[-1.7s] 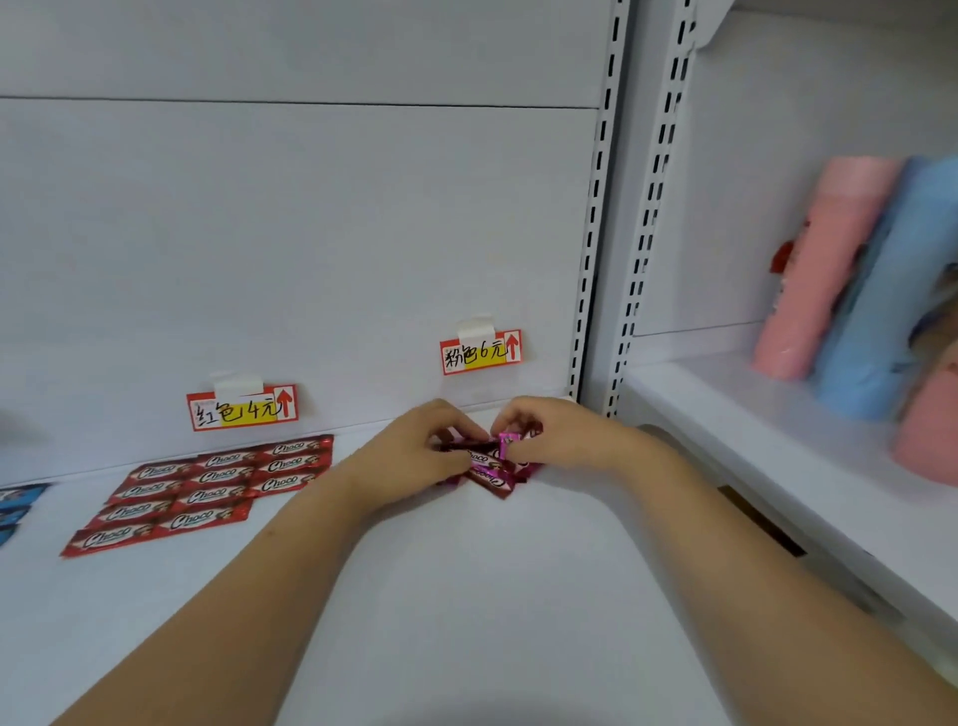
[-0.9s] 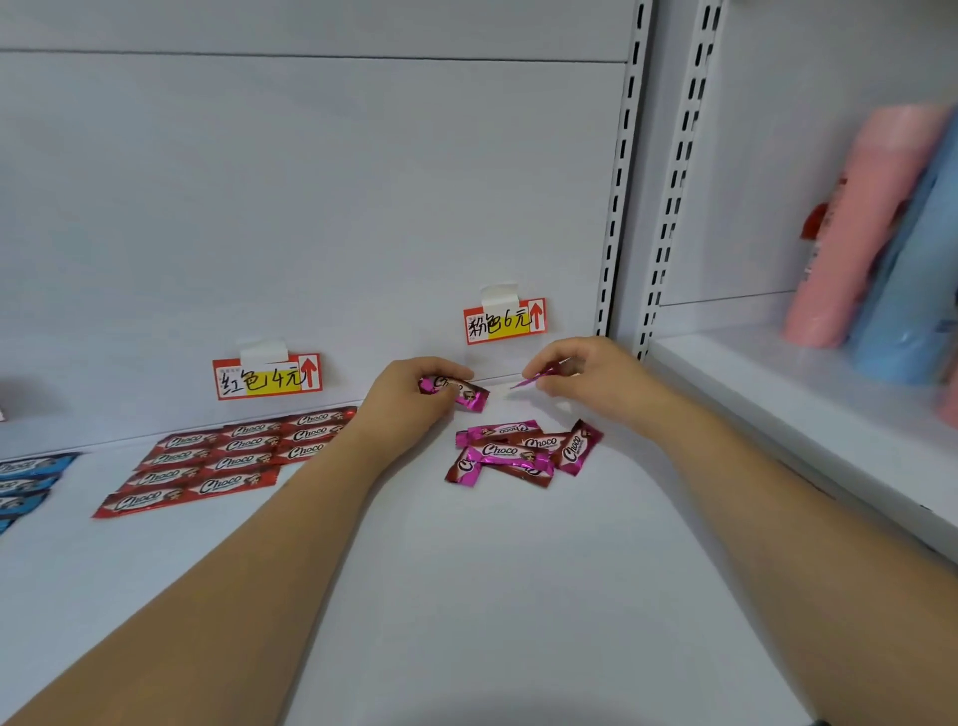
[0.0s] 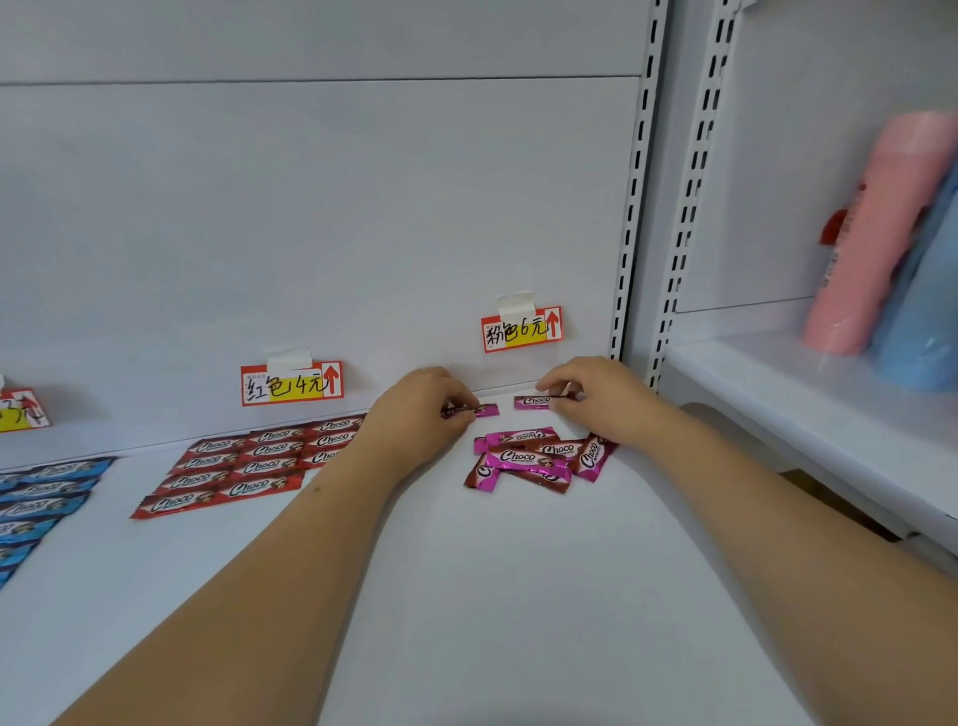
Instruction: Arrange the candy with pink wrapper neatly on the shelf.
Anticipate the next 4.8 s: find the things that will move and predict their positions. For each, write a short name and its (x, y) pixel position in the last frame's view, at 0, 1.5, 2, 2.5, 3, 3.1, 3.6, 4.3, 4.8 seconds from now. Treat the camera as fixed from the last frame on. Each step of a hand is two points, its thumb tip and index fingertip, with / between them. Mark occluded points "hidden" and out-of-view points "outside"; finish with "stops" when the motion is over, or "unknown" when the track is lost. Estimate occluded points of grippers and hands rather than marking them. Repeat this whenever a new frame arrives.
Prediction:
pink Choco candy bar: (472, 412) (450, 406) stops
pink Choco candy bar: (539, 401) (501, 398) stops
pink Choco candy bar: hidden hidden (509, 441) (540, 394) (537, 386) (536, 390) stops
pink Choco candy bar: (513, 439) (513, 439) (499, 442) (489, 414) (469, 426) (468, 426) (448, 440) (454, 431) (464, 417)
left hand: (471, 406)/(478, 402) (440, 422)/(465, 397) (503, 444)/(496, 436) (467, 409)/(463, 405) (460, 431)/(475, 420) (461, 428)/(477, 419) (429, 428)/(456, 432) (442, 435)/(465, 422) (454, 437)/(466, 408)
right hand: (551, 400)/(536, 385) (516, 401)/(505, 401) (525, 438)/(516, 432) (556, 372)/(547, 380) (559, 372)/(546, 367) (555, 375)/(542, 371) (560, 380)/(559, 379) (563, 379)/(550, 384) (558, 381)/(547, 388)

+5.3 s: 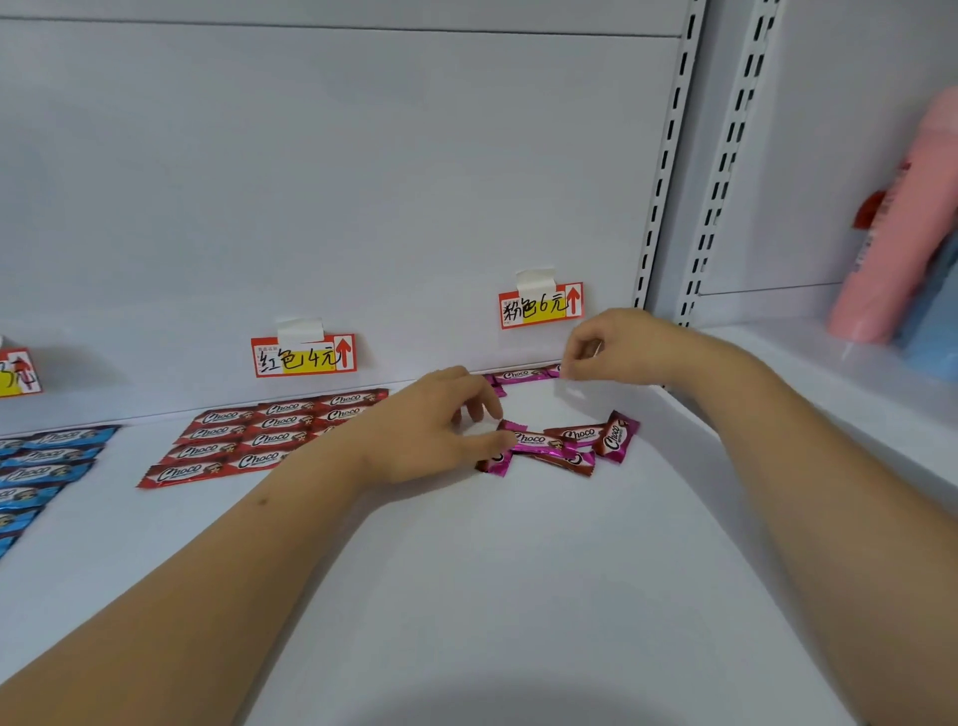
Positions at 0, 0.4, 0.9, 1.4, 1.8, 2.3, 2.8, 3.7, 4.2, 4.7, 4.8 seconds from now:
pink Choco candy bar: (537, 442) (536, 448) (463, 381) (458, 397) (462, 384) (517, 388) stops
pink Choco candy bar: (576, 434) (579, 433) (527, 382) (519, 388) (520, 383) (581, 347) (575, 377) hidden hidden hidden hidden
pink Choco candy bar: (497, 454) (487, 445) (494, 450) (494, 450) (494, 450) (494, 450) (494, 450) (504, 444) (476, 425) (469, 418) (470, 416)
pink Choco candy bar: (563, 458) (563, 458) (563, 458) (563, 458) (563, 458) (563, 458) (563, 458) (562, 461) (567, 411) (531, 399) (537, 403)
left hand: (515, 429)/(508, 415) (533, 452)/(539, 432) (453, 388)/(459, 367) (457, 403)/(457, 384) (466, 392)/(462, 373) (502, 401)/(498, 373) (507, 405)/(507, 388) (521, 447)/(497, 433) (483, 433)/(479, 415) (476, 418)/(474, 408) (476, 417)/(473, 408)
right hand: (562, 373)/(563, 374) (585, 449)/(578, 430) (529, 371)/(516, 370) (525, 372)/(515, 379) (511, 364)/(500, 365) (601, 332)/(584, 340) (585, 361)/(588, 356) (540, 437)/(559, 426) (549, 401)/(527, 385) (539, 385)/(536, 380) (541, 394)/(537, 388)

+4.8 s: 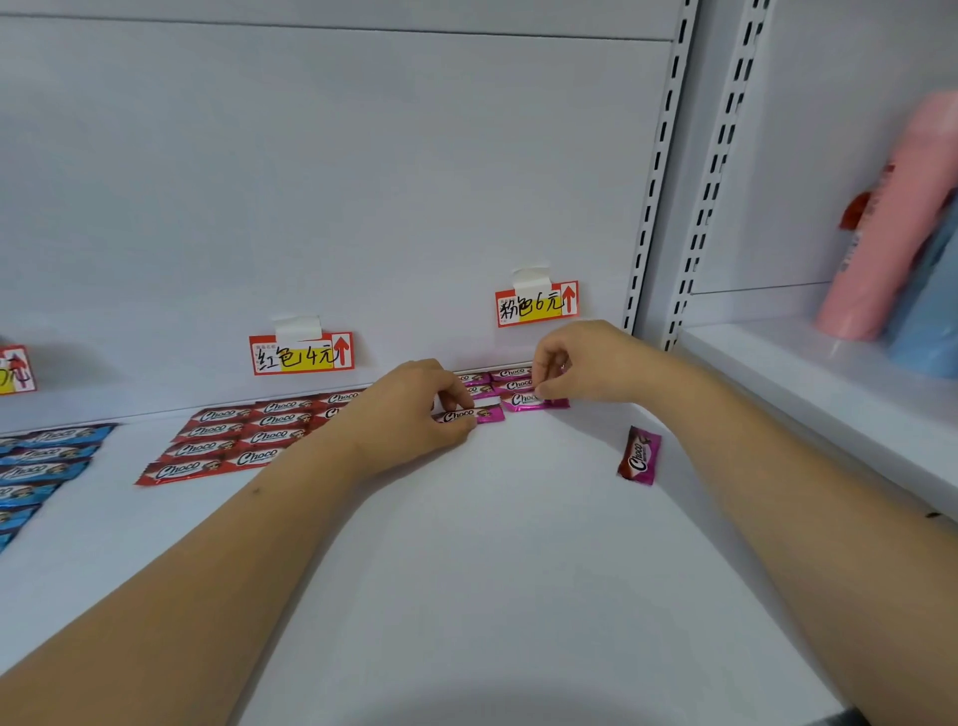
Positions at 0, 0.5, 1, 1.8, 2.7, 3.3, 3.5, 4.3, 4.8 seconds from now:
pink Choco candy bar: (469, 415) (472, 402) (472, 404) (490, 405) hidden hidden hidden hidden hidden
pink Choco candy bar: (639, 455) (639, 455) (639, 455) (639, 455) (582, 372) (575, 389) stops
left hand: (474, 415)/(471, 406) (488, 401)/(480, 393) (486, 409)/(503, 395) (508, 412)/(523, 399) (508, 431)/(513, 406) (524, 432)/(524, 397) (526, 431)/(526, 397) (519, 415)/(499, 372) (512, 412)/(500, 374)
right hand: (538, 393)/(534, 387) (537, 402)/(523, 398) (536, 399)/(522, 394) (562, 363)/(550, 359) (596, 360)/(591, 371) (596, 361)/(603, 360) (593, 384)/(582, 393) (557, 394)/(553, 375) (557, 392)/(550, 369)

